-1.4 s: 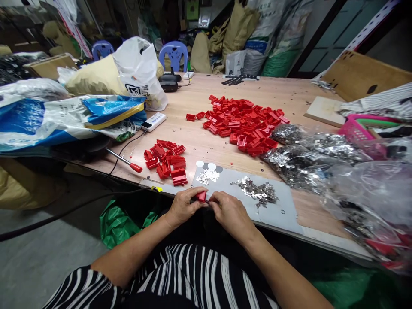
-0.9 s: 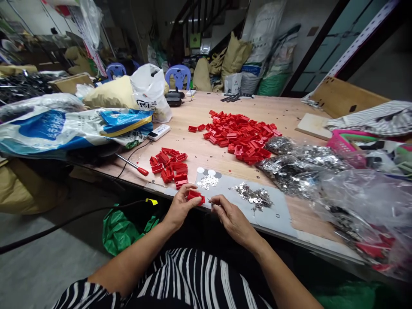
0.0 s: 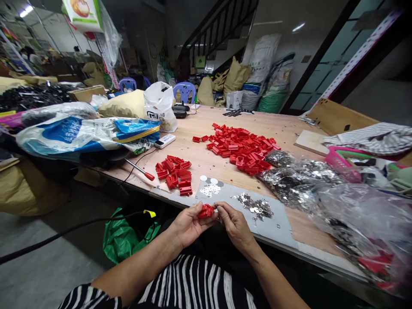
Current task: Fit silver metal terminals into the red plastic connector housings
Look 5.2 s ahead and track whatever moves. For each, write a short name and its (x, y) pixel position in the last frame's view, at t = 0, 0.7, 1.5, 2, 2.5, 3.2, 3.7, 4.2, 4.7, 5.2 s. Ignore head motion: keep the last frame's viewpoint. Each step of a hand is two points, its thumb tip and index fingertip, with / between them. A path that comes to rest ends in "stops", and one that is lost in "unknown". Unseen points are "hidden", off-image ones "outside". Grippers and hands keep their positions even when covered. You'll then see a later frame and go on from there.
red plastic connector housing: (206, 211) (132, 190) hidden hidden hidden hidden hidden hidden hidden hidden
small pile of red housings: (175, 173) (175, 173) (169, 173) (162, 174) (160, 165) (159, 170) (156, 171) (150, 167) (153, 169) (152, 153)
left hand: (203, 202)/(206, 205) (139, 192)/(138, 194) unknown
right hand: (217, 206)/(209, 206) (191, 197)/(189, 169) (182, 194)/(178, 175) (171, 204)/(163, 183) (163, 184)/(161, 170) (168, 183)/(166, 168) (164, 195)/(152, 188) (164, 191)/(158, 180) (165, 191)/(164, 177) (166, 182)/(165, 171)

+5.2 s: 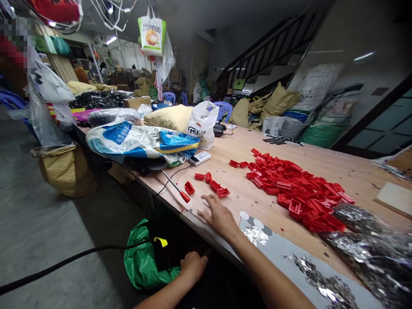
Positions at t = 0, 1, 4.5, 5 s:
large heap of red housings: (295, 189) (295, 189) (303, 187) (296, 188)
right hand: (201, 211)/(201, 197) (190, 253)/(177, 232) (324, 215)/(310, 207) (317, 204)/(311, 195)

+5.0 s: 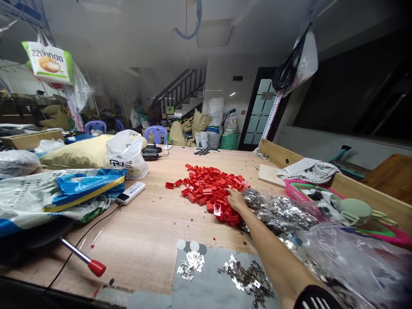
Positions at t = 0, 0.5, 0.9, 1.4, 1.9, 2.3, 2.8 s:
small yellow-handled screwdriver: hidden hidden hidden hidden hidden (218, 263) (222, 272)
large heap of red housings: (214, 190) (210, 198) (207, 203) (207, 207) stops
right hand: (229, 196)/(225, 190) (216, 204)/(210, 198) (210, 210)/(201, 201) (250, 224)/(240, 217) (231, 269)/(229, 270) (218, 270)/(217, 267) (219, 271)/(215, 267)

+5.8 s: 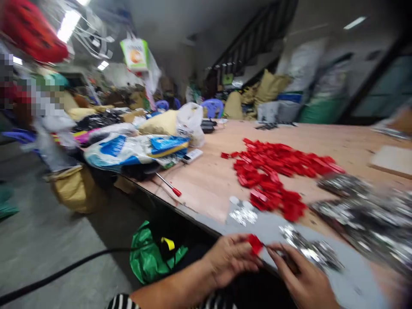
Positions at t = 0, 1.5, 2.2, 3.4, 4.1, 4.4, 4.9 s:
small yellow-handled screwdriver: hidden (283, 270) (297, 276) (291, 282) (257, 222) (262, 226) (269, 232)
red plastic connector housing: (255, 245) (265, 272) (266, 273) (264, 279) (232, 224) (232, 222) (237, 225)
left hand: (254, 249)/(257, 242) (264, 272)/(267, 260) (266, 275)/(267, 260) (267, 286)/(271, 271) (235, 228)/(231, 214) (235, 224)/(231, 211) (240, 227)/(237, 213)

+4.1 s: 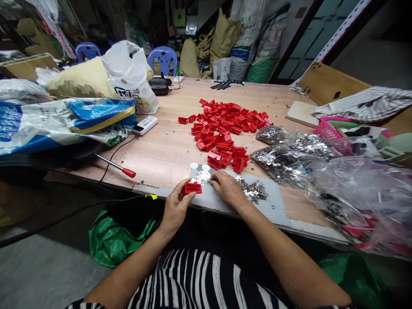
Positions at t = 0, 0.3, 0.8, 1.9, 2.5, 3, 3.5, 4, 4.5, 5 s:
small yellow-handled screwdriver: (214, 178) (218, 180) (223, 184) (220, 188) (220, 196) (220, 194) (211, 199) (209, 200) (217, 200) (218, 200)
red plastic connector housing: (192, 188) (192, 186) (197, 188) (203, 190) (206, 190) (202, 191) (202, 192) (202, 193) (198, 191) (205, 197)
left hand: (195, 192)/(191, 178) (195, 188)/(191, 176) (200, 190)/(196, 176) (206, 191)/(203, 176) (208, 191)/(208, 177) (208, 197)/(206, 182) (206, 199)/(209, 184) (206, 199)/(209, 187) (204, 193)/(201, 185) (200, 190)/(203, 191)
right hand: (211, 181)/(211, 182) (215, 183)/(214, 182) (219, 185)/(222, 186) (217, 190)/(213, 190) (215, 198)/(212, 199) (221, 197)/(213, 191) (216, 201)/(210, 199) (214, 200)/(209, 201) (219, 199)/(211, 193) (214, 200)/(205, 191)

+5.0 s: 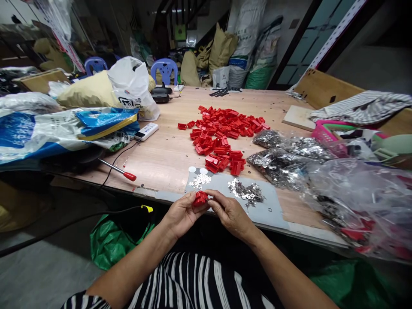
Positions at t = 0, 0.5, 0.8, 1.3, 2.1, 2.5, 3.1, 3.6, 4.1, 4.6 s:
small yellow-handled screwdriver: (213, 202) (221, 179) (220, 172) (209, 196) (213, 178) (217, 183) (214, 198) (215, 206) (219, 202) (242, 186)
red plastic connector housing: (200, 198) (177, 182) (162, 176) stops
left hand: (196, 192)/(199, 193) (178, 179)/(175, 182) (168, 177)/(160, 170) (199, 203)/(201, 187) (195, 195)/(192, 187) (199, 196)/(196, 183) (200, 195)/(200, 181) (203, 201)/(202, 185) (204, 201)/(204, 186) (202, 202)/(196, 190)
right hand: (209, 202)/(201, 193) (217, 181)/(214, 175) (220, 173)/(215, 169) (199, 196)/(201, 201) (212, 179)/(211, 179) (212, 184)/(211, 184) (210, 199)/(204, 200) (213, 207)/(205, 206) (213, 206)/(208, 204) (238, 186)/(238, 188)

